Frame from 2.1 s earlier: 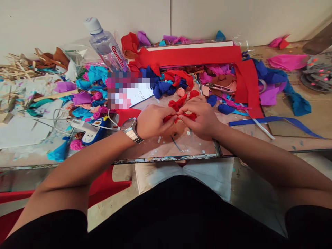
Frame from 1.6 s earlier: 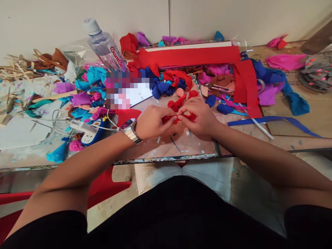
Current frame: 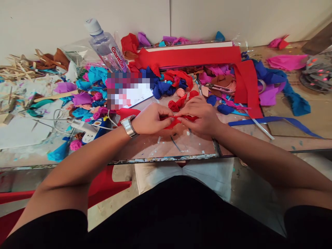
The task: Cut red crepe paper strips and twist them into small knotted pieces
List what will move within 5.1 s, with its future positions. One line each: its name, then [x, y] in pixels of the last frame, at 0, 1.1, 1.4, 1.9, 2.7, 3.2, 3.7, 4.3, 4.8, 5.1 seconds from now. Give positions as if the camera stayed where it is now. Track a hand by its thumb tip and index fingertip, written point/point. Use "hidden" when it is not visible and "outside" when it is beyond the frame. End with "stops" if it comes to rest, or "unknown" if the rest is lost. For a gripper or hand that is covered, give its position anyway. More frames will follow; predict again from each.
red crepe paper strip: [175, 121] [175, 120] [176, 120] [178, 121] [178, 123] [177, 120] [175, 114] [175, 117] [172, 112] [171, 111]
left hand: [173, 121]/[170, 126] [176, 117]/[174, 121] [177, 118]/[174, 120] [176, 121]/[175, 123] [178, 123]/[177, 125] [170, 120]/[173, 122] [161, 113]/[162, 113] [167, 118]/[169, 120] [154, 108]/[155, 110] [150, 105]/[146, 108]
right hand: [178, 118]/[176, 118] [179, 117]/[178, 117] [180, 117]/[179, 118] [180, 119]/[181, 120] [180, 121]/[182, 123] [184, 116]/[185, 118] [187, 112]/[186, 113] [183, 114]/[183, 116] [187, 111]/[188, 111] [190, 108]/[191, 109]

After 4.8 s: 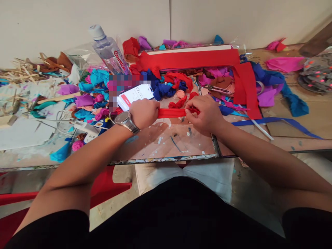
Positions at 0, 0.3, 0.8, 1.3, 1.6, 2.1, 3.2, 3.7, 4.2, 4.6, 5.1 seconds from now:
red crepe paper strip: [172, 113] [171, 112] [174, 119] [176, 123] [175, 122] [175, 123] [173, 122] [176, 119] [178, 120] [173, 117] [174, 118]
left hand: [155, 109]/[155, 111] [150, 106]/[147, 109] [170, 115]/[170, 117] [175, 121]/[175, 124] [175, 120]/[174, 125] [176, 122]/[174, 126] [177, 118]/[171, 124] [176, 118]/[174, 121] [177, 118]/[175, 120] [174, 119]/[177, 113] [170, 122]/[170, 123]
right hand: [187, 112]/[188, 112] [190, 109]/[190, 110] [181, 117]/[181, 118] [180, 120]/[181, 122] [181, 120]/[180, 120] [178, 119]/[176, 119] [177, 119]/[175, 120] [178, 116]/[178, 118] [180, 118]/[180, 119] [180, 116]/[180, 117] [179, 117]/[175, 116]

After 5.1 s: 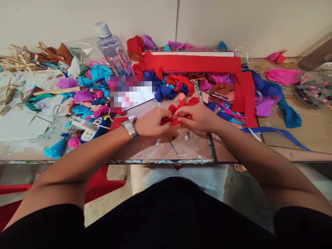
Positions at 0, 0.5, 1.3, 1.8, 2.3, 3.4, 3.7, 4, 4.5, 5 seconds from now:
red crepe paper strip: [174, 121] [177, 121] [170, 121] [168, 121] [164, 120] [169, 126] [168, 127] [169, 127] [169, 128] [168, 122]
left hand: [169, 124]/[170, 125] [175, 119]/[170, 125] [175, 118]/[169, 123] [172, 118]/[169, 121] [168, 115]/[165, 120] [168, 123]/[168, 125] [167, 122]/[165, 128] [168, 124]/[167, 127] [167, 126]/[169, 128] [157, 121]/[160, 123]
right hand: [178, 120]/[175, 119] [176, 124]/[177, 120] [175, 124]/[176, 124] [172, 124]/[172, 123] [169, 119]/[169, 121] [172, 123]/[172, 124] [171, 125]/[172, 125] [171, 124]/[173, 126] [172, 124]/[173, 126] [176, 118]/[176, 121]

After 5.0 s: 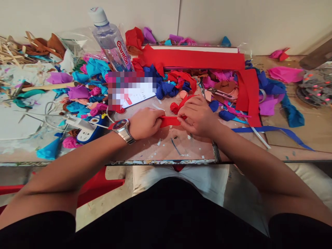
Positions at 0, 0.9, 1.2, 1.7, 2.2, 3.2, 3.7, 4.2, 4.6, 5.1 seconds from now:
red crepe paper strip: [171, 121] [172, 126] [173, 127] [172, 129] [171, 125] [170, 128] [170, 129] [171, 128] [167, 129] [168, 128]
left hand: [159, 120]/[161, 122] [170, 125]/[171, 126] [170, 126]/[170, 128] [170, 127]/[170, 131] [162, 122]/[164, 125] [163, 126]/[164, 130] [169, 127]/[166, 132] [170, 127]/[167, 132] [169, 126]/[169, 129] [173, 122]/[170, 128]
right hand: [179, 117]/[179, 120] [175, 124]/[175, 123] [176, 124]/[176, 126] [175, 126]/[176, 127] [178, 122]/[179, 124] [177, 124]/[177, 126] [173, 124]/[173, 126] [174, 123]/[173, 124] stops

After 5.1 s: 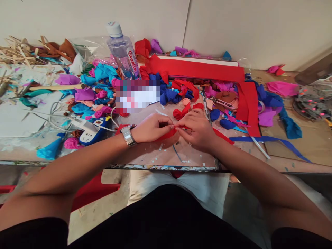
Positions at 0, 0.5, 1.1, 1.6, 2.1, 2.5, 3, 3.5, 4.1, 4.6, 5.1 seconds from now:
red crepe paper strip: [170, 133] [170, 133] [169, 133] [169, 132] [172, 128] [173, 128] [174, 128] [173, 121] [175, 128] [173, 128] [163, 140]
left hand: [176, 128]/[172, 134] [173, 128]/[171, 132] [174, 128]/[168, 133] [174, 129]/[171, 132] [173, 128]/[172, 130] [172, 128]/[173, 129] [168, 127]/[171, 129] [160, 119]/[163, 119] [170, 127]/[170, 129] [166, 130]/[165, 133] [170, 134]/[173, 142]
right hand: [177, 127]/[176, 129] [177, 128]/[175, 128] [177, 127]/[175, 128] [177, 127]/[176, 129] [177, 127]/[176, 127] [178, 128]/[177, 128] [179, 126]/[179, 127] [183, 120]/[184, 123] [181, 126]/[180, 128] [181, 125]/[180, 127] [183, 125]/[184, 126]

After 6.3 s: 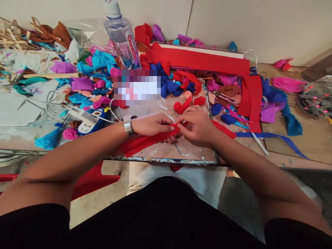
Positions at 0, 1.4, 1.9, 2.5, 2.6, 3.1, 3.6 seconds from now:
red crepe paper strip: [165, 135] [164, 130] [164, 129] [174, 126] [175, 126] [175, 126] [176, 123]
left hand: [179, 132]/[177, 137] [177, 121]/[176, 127] [175, 122]/[176, 129] [177, 124]/[173, 130] [176, 124]/[173, 130] [176, 123]/[174, 128] [174, 125]/[173, 128]

